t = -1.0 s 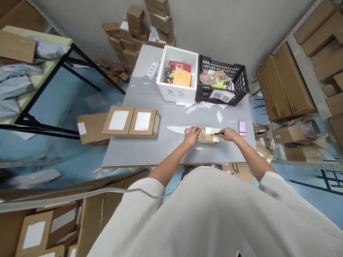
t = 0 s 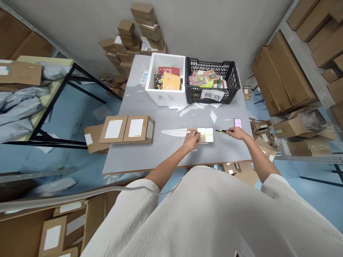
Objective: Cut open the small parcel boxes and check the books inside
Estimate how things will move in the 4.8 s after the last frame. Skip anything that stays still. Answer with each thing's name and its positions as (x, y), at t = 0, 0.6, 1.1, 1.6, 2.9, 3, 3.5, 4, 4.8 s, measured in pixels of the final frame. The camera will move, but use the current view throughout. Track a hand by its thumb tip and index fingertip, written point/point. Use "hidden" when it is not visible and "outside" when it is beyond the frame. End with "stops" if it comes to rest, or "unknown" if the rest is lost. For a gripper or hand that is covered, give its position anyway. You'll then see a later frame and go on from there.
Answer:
black and yellow utility knife: (225, 131) (222, 134) (218, 134) (223, 141) (224, 142) (225, 140) (221, 138) (221, 140) (226, 134)
left hand: (197, 141)/(201, 135) (204, 142)/(206, 135) (204, 142)/(206, 137) (204, 142)/(205, 137) (205, 142)/(207, 137) (204, 142)/(207, 137) (202, 136)/(206, 129) stops
right hand: (226, 133)/(227, 135) (225, 136)/(224, 136) (221, 136)/(220, 136) (220, 141)/(220, 143) (222, 142)/(225, 145) (223, 140)/(225, 142) (223, 138)/(222, 139) (222, 142)/(219, 138) (226, 138)/(225, 133)

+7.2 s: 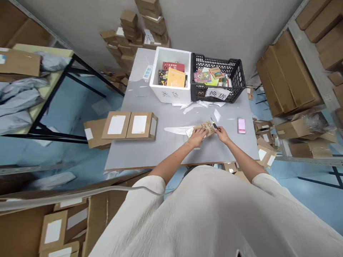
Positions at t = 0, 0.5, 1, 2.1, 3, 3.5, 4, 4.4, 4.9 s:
black and yellow utility knife: (215, 126) (216, 129) (220, 130) (219, 133) (221, 133) (221, 133) (219, 134) (219, 132) (219, 131)
left hand: (200, 141)/(209, 132) (203, 137)/(206, 130) (203, 136)/(207, 130) (203, 137)/(207, 130) (205, 135)/(208, 125) (202, 130)/(206, 123) (203, 129)/(206, 123) (204, 129)/(206, 123) (203, 129)/(206, 125)
right hand: (214, 128)/(215, 128) (216, 131)/(216, 132) (222, 131)/(221, 132) (222, 134)/(219, 134) (222, 133)/(220, 134) (221, 135)/(219, 133) (220, 137)/(218, 133) (218, 135)/(217, 131) (220, 133)/(218, 129)

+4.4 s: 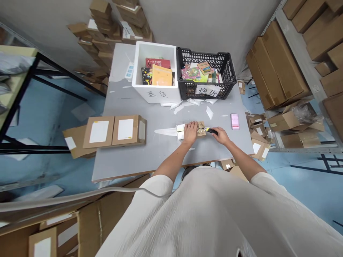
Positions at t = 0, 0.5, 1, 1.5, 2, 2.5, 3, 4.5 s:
small cardboard parcel box: (191, 130) (191, 131) (192, 131) (192, 132) (199, 130) (209, 135) (209, 133) (207, 129)
black and yellow utility knife: (212, 131) (212, 129) (216, 126) (207, 128) (214, 125) (224, 126) (225, 125) hidden
left hand: (197, 128)/(199, 121) (196, 129)/(198, 124) (196, 131)/(197, 126) (186, 139)/(181, 129) (190, 135)/(187, 124) (201, 133)/(198, 127) (200, 131)/(197, 125) (198, 132)/(195, 124)
right hand: (212, 133)/(210, 129) (213, 131)/(211, 127) (215, 128)/(215, 124) (204, 130)/(205, 128) (211, 127)/(213, 125) (222, 126)/(222, 127) (222, 123)/(221, 124) (217, 128)/(216, 123)

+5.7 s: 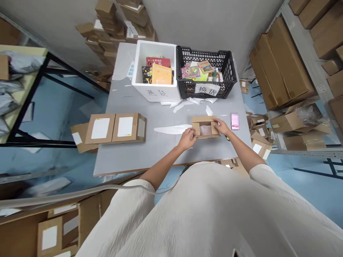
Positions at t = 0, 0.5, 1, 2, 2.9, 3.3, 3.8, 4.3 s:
small cardboard parcel box: (205, 128) (205, 129) (205, 130) (205, 130) (199, 130) stops
left hand: (196, 137)/(197, 135) (200, 141)/(202, 132) (198, 139)/(195, 127) (197, 140)/(196, 122) (192, 141)/(190, 123) stops
right hand: (214, 125)/(212, 119) (211, 130)/(210, 120) (212, 131)/(211, 120) (217, 129)/(215, 125) (198, 134)/(196, 134) (199, 134)/(196, 134) (198, 134)/(194, 135) (199, 134)/(193, 135)

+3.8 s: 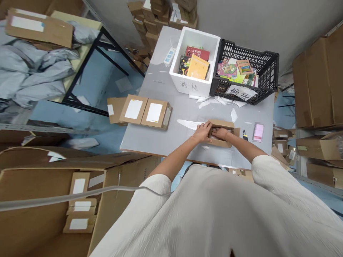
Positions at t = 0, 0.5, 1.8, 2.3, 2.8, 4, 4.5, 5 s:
small cardboard parcel box: (219, 133) (219, 133) (220, 133) (217, 132) (218, 132) (216, 117) (200, 109) (197, 107)
small peach-colored book: hidden hidden (232, 123) (244, 133) stops
translucent white wrapping sleeve: hidden hidden (235, 122) (244, 133) stops
left hand: (211, 142)/(214, 123) (211, 142)/(213, 123) (211, 141)/(214, 123) (210, 140)/(211, 123) (209, 139)/(212, 122) (205, 127)/(208, 122) (192, 117)/(194, 112) (203, 121)/(207, 116)
right hand: (217, 135)/(212, 135) (218, 136)/(212, 135) (247, 122)/(244, 123) (246, 136)/(247, 137) (240, 142)/(241, 136) (225, 129)/(224, 122) (209, 120)/(209, 113) (221, 125)/(220, 120)

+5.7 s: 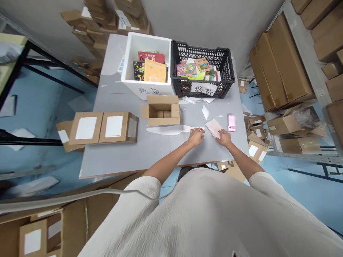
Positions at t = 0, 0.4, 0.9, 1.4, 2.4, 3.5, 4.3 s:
small peach-colored book: (214, 128) (213, 129) (203, 134) (201, 135) (203, 134) (201, 136) (190, 140)
translucent white wrapping sleeve: (214, 128) (213, 129) (203, 133) (202, 134) (211, 128) (219, 123) (219, 123)
left hand: (202, 136)/(206, 134) (207, 141)/(209, 138) (200, 143)/(200, 140) (196, 146)/(196, 142) (203, 144)/(204, 141) (198, 140)/(199, 134) (183, 147)/(185, 142)
right hand: (215, 138)/(217, 132) (217, 134)/(217, 131) (208, 137)/(206, 135) (205, 138)/(204, 138) (214, 135)/(212, 132) (204, 134)/(201, 133) (197, 140)/(195, 138)

